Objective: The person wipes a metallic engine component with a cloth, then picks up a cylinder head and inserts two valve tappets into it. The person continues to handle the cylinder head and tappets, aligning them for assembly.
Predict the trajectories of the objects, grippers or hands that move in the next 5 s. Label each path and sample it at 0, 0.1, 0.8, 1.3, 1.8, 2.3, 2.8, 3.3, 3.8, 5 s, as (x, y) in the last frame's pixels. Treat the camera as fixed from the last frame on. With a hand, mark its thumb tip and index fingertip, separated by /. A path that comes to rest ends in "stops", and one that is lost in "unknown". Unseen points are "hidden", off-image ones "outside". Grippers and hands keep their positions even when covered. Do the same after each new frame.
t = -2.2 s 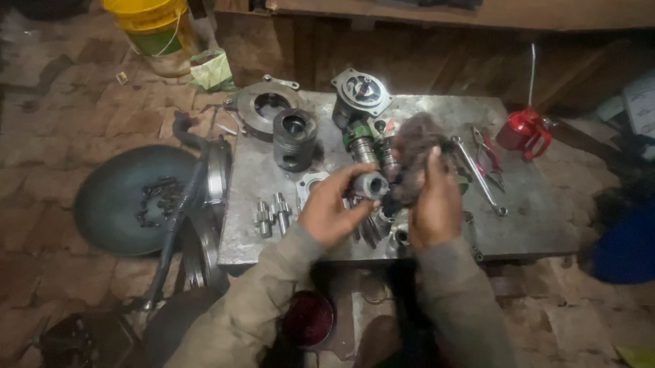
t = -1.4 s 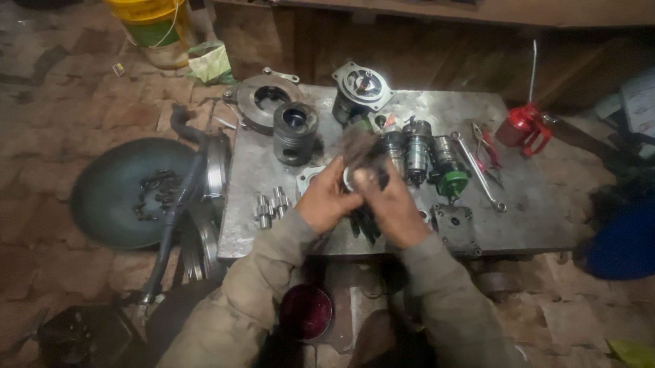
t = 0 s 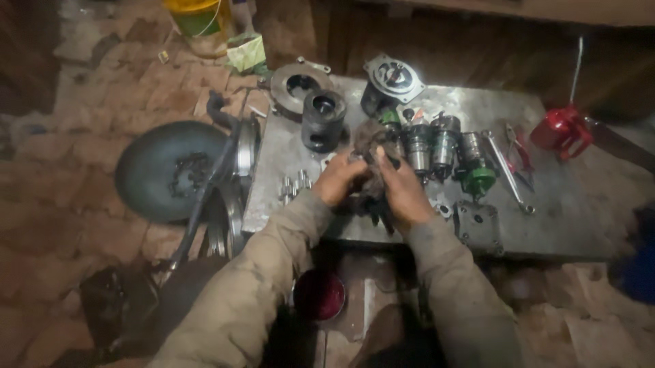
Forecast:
dirty brown cloth: (370, 153) (370, 149) (491, 185) (493, 171) (463, 168) (423, 165) (388, 149) (397, 145) (427, 139) (407, 165)
small silver bushing: (357, 160) (357, 157) hidden hidden (352, 162) (355, 167) (359, 172) (363, 177) (365, 177) (368, 175)
small silver bushing: hidden hidden (405, 196) (405, 196) (405, 195) (386, 148) (380, 148) (375, 148) (379, 144) hidden
left hand: (369, 161)/(377, 158) (356, 162)/(367, 149) (357, 143)/(353, 146) (374, 160)/(372, 158) (348, 141)/(360, 154) (373, 144)/(382, 165) (375, 151)/(387, 162) (367, 147)/(378, 165) (373, 146)/(385, 165) (388, 176)/(392, 163)
right hand: (380, 154)/(361, 157) (381, 150)/(366, 150) (498, 179)/(496, 189) (477, 177)/(492, 163) (401, 209)/(414, 200) (395, 178)/(404, 150) (387, 156)/(388, 129) (399, 154)/(407, 119) (449, 130)/(418, 137) (403, 162)/(400, 153)

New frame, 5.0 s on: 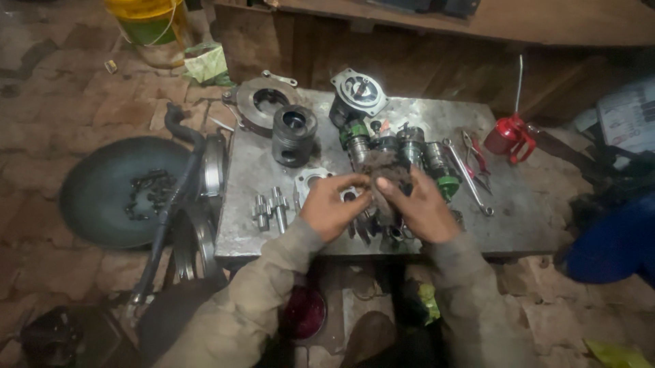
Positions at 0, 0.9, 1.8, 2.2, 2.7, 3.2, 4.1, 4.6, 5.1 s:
dirty brown cloth: (387, 184) (392, 189) (386, 189) (378, 184) (397, 158) (405, 164) (388, 172) (393, 168) (380, 185)
small silver bushing: hidden hidden hidden hidden (368, 183) (368, 188) (365, 181) (388, 188) (379, 175)
left hand: (369, 196)/(371, 182) (376, 200)/(374, 182) (371, 196)/(374, 178) (364, 206)/(371, 191) (381, 201)/(368, 165) (385, 206)/(372, 165) (375, 198)/(366, 161) (385, 210)/(380, 185) (362, 174)/(368, 174)
right hand: (384, 181)/(378, 171) (388, 171)/(380, 164) (384, 179)/(375, 172) (383, 177)/(369, 164) (402, 161)/(384, 158) (393, 162)/(384, 168) (386, 171)/(379, 180) (393, 164)/(375, 159) (389, 164)/(371, 163)

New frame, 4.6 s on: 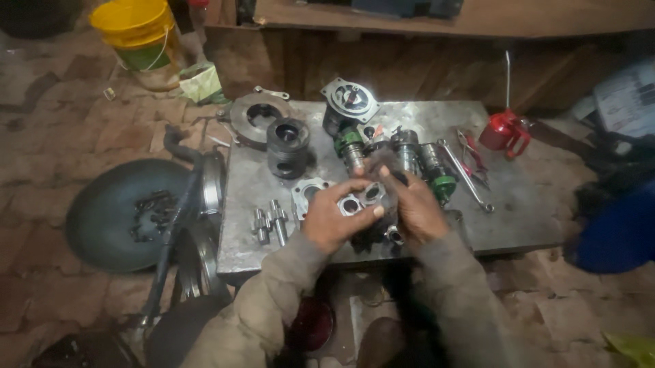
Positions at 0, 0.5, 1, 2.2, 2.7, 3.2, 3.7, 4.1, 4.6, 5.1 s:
dirty brown cloth: (385, 172) (374, 190) (377, 166) (384, 189) (388, 169) (360, 180) (450, 177) (371, 296) hidden hidden
small silver bushing: (350, 205) (349, 209) (348, 212) (344, 196) (330, 190) (316, 184) (303, 178) (264, 186) (283, 214) (298, 236)
small silver bushing: (374, 193) (361, 181) (361, 185) (362, 186) (371, 195) (347, 178) (322, 161) (288, 168) (338, 228) (343, 224)
left hand: (379, 214)/(374, 189) (355, 180)/(362, 179) (341, 173)/(362, 187) (370, 198)/(353, 165) (367, 212)/(363, 185) (352, 197)/(351, 180) (331, 176)/(315, 161) (302, 183)/(280, 167) (330, 242)/(331, 207) (304, 226)/(299, 182)
right hand: (384, 168)/(367, 164) (381, 168)/(364, 169) (377, 161)/(356, 164) (381, 175)/(368, 174) (376, 167)/(368, 162) (352, 191)/(352, 178) (435, 177)/(432, 175) (380, 314)/(371, 279) (329, 238)/(323, 212) (331, 241)/(330, 220)

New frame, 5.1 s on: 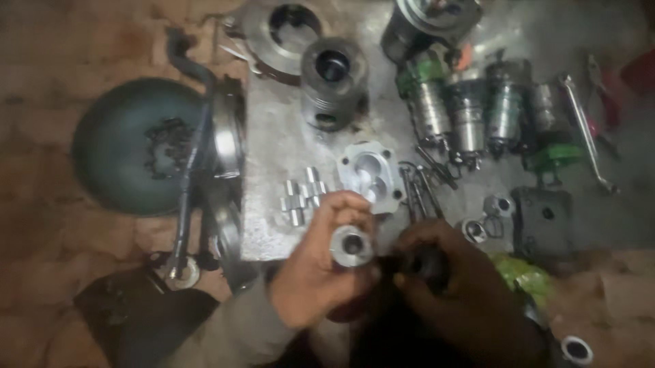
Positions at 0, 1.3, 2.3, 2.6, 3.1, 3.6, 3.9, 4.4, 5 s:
small silver bushing: (351, 245) hidden (399, 238) stops
small silver bushing: (426, 266) hidden (418, 245) (424, 244) (424, 246) hidden hidden hidden (440, 253)
short steel gear shaft: (293, 202) (293, 202) (310, 199) (307, 197) (303, 195) (335, 196) (323, 188) (299, 183) (301, 187)
left hand: (373, 278)/(370, 207) (319, 203)/(295, 175) (310, 218)/(295, 184) (312, 217)/(290, 184) (318, 213)/(294, 186) (359, 224)/(331, 173) (347, 211)/(311, 169) (311, 196)/(290, 169) (307, 190)/(288, 144)
right hand: (405, 288)/(406, 255) (373, 269)/(382, 246) (416, 260)/(416, 230) (421, 257)/(425, 226) (415, 248)/(430, 215) (385, 266)/(401, 205) (381, 268)/(390, 222) (407, 254)/(416, 217) (623, 223)/(639, 220)

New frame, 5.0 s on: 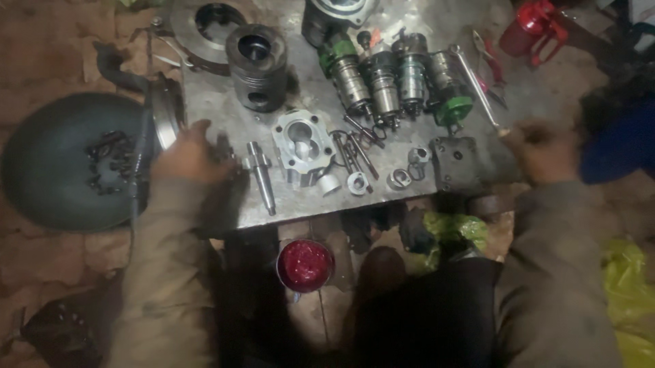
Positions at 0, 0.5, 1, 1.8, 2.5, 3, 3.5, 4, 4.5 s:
dirty brown cloth: hidden hidden hidden hidden hidden hidden hidden (521, 254) (401, 200)
square metal cover plate: (456, 163) (454, 161) (455, 158) (362, 203) (249, 211) (267, 213) stops
short steel gear shaft: (230, 160) hidden hidden hidden hidden (246, 152) stops
long steel gear shaft: (260, 175) (260, 175) (260, 175) (244, 129) (249, 139) (256, 135) stops
left hand: (235, 160)/(206, 120) (239, 137)/(198, 102) (257, 184)/(227, 131) (246, 138)/(232, 118) (243, 145)/(221, 120) (167, 206)/(134, 175) (124, 343)/(103, 330) (187, 267)/(169, 241) (223, 267)/(169, 209)
right hand: (505, 135)/(517, 131) (440, 172)/(478, 137) (441, 159)/(491, 133) (359, 207)/(363, 176) (243, 240)/(253, 197) (434, 245)/(435, 223) (420, 237)/(427, 232) (455, 230)/(460, 222) (383, 212)/(382, 188)

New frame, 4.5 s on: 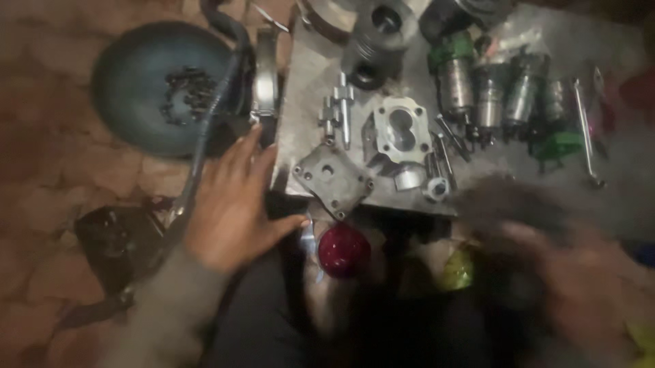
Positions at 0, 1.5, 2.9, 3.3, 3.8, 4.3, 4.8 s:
aluminium twin-bore housing (cylinder head): (398, 136) (398, 136) (403, 124) (401, 126) (390, 136) (363, 158) (345, 171)
left hand: (299, 218)/(270, 144) (257, 195)/(237, 154) (370, 110)/(358, 99) (366, 112)/(359, 107) (341, 118)/(382, 97) (200, 80)/(244, 70) (247, 85)/(283, 95)
right hand: (483, 219)/(484, 195) (483, 259)/(492, 236) (382, 153)/(421, 112) (355, 186)/(376, 152) (364, 185)/(436, 118) (339, 185)/(392, 138) (319, 199)/(372, 150)

